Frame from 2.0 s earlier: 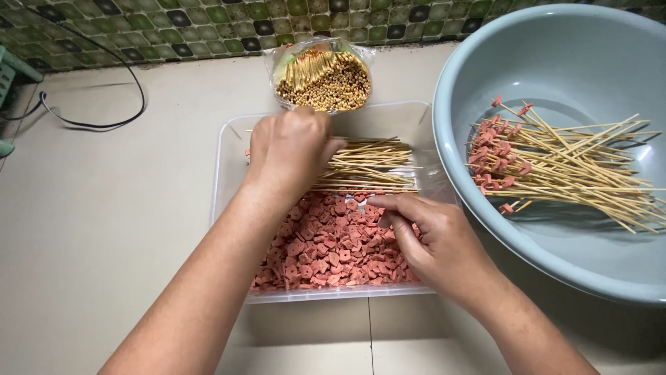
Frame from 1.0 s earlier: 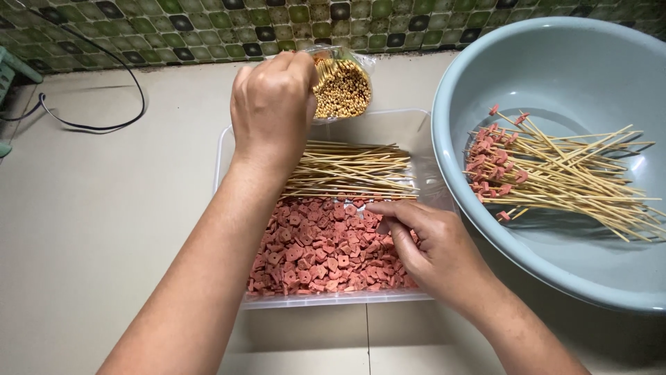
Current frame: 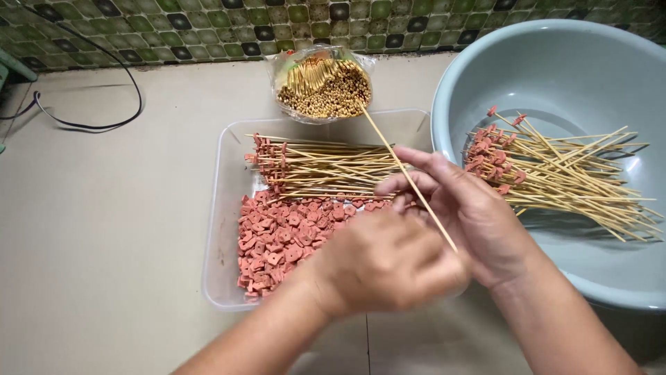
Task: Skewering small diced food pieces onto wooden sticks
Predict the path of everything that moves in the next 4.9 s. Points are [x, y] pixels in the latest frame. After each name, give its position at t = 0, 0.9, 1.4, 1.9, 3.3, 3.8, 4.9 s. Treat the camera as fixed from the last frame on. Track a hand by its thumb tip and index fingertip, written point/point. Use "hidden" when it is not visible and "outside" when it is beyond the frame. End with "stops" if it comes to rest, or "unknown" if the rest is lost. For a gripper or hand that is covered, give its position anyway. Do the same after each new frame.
wooden skewer: [410, 179] [381, 178] [387, 178] [377, 185] [358, 185] [356, 187] hidden
left hand: [450, 253]/[440, 266] [376, 238]/[377, 242] [384, 248]/[378, 248] [367, 235]/[383, 230] [306, 151]/[308, 141] [309, 152]/[310, 142] [297, 149]/[301, 147]
right hand: [435, 159]/[393, 151] [393, 206]/[374, 193] [396, 206]/[379, 192] [393, 214]/[379, 181] [402, 230]/[364, 183] [401, 233]/[362, 185] [387, 219]/[371, 177]

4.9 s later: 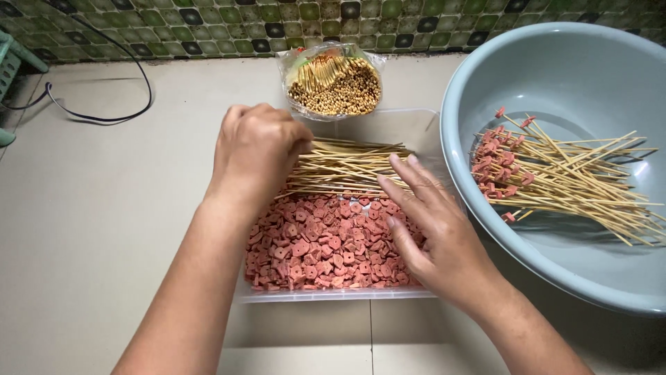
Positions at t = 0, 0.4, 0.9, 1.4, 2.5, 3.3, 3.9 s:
wooden skewer: hidden hidden hidden hidden hidden [401, 151] [389, 172]
left hand: [305, 147]/[309, 145] [328, 118]/[299, 135] [322, 88]/[325, 99] [320, 73]/[322, 84] [325, 84]/[331, 84] [482, 288]/[484, 292] [411, 284]/[405, 246]
right hand: [394, 220]/[380, 177] [391, 224]/[373, 187] [389, 222]/[371, 189] [388, 221]/[370, 196] [390, 222]/[382, 177] [416, 195]/[395, 159] [411, 202]/[388, 182]

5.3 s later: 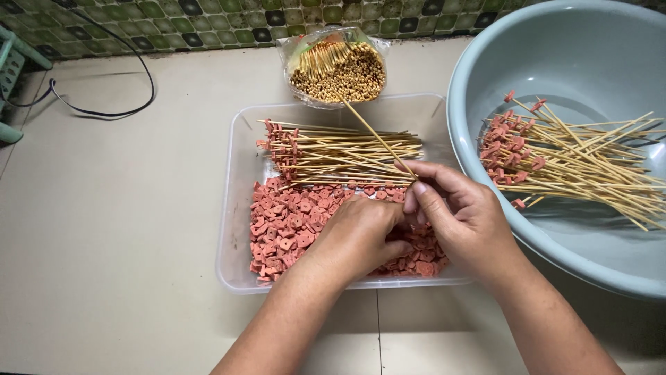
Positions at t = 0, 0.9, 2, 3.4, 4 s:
wooden skewer: [393, 154] [399, 161] [357, 185] [366, 186] [369, 194]
small pink food piece: hidden hidden [305, 148] [319, 153] hidden
left hand: [400, 248]/[401, 231] [416, 255]/[421, 253] [299, 145]/[301, 141] [325, 156]/[319, 138] [351, 188]/[351, 189]
right hand: [418, 188]/[396, 167] [419, 189]/[397, 168] [398, 219]/[362, 182] [397, 214]/[367, 179] [397, 215]/[377, 198]

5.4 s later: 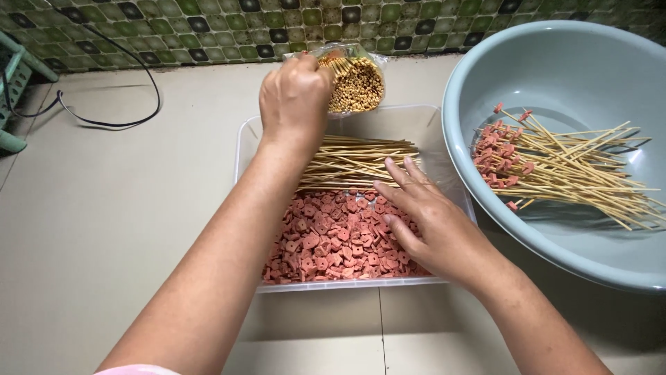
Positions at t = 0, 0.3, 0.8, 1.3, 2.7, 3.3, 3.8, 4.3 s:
wooden skewer: hidden hidden [400, 136] [434, 130] [359, 196] [361, 201] [359, 197] [354, 189]
left hand: [316, 72]/[318, 97] [350, 71]/[352, 83] [428, 196]/[424, 219] [425, 237]/[408, 234] [319, 210]/[319, 205] [309, 195]/[318, 189] [316, 191]/[323, 190] [317, 196]/[291, 148]
right hand: [390, 220]/[372, 184] [391, 213]/[379, 178] [428, 180]/[410, 145] [420, 198]/[383, 183] [424, 190]/[409, 180] [404, 195]/[391, 167] [391, 217]/[374, 190] [400, 209]/[375, 194]

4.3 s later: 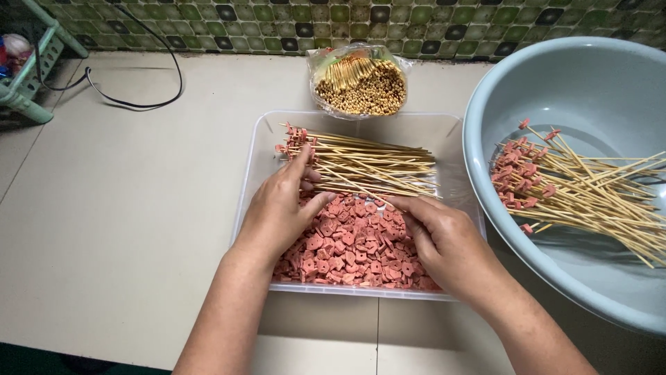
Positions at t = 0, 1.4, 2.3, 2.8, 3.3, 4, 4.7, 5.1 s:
left hand: [327, 197]/[305, 145] [356, 241]/[364, 221] [349, 233]/[365, 221] [344, 216]/[364, 208] [355, 218]/[359, 207] [334, 176]/[327, 159] [313, 166]/[312, 153] [310, 164]/[309, 154]

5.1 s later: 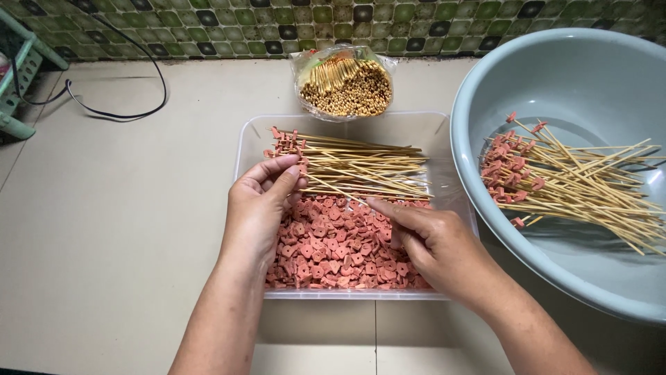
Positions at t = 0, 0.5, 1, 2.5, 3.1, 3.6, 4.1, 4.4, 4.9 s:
left hand: [297, 169]/[296, 158] [301, 174]/[295, 160] [306, 177]/[303, 161] [313, 178]/[317, 169] [312, 171]/[316, 167] [348, 213]/[360, 205] [321, 145]/[331, 152] [306, 142]/[320, 143] [342, 99]/[330, 87]

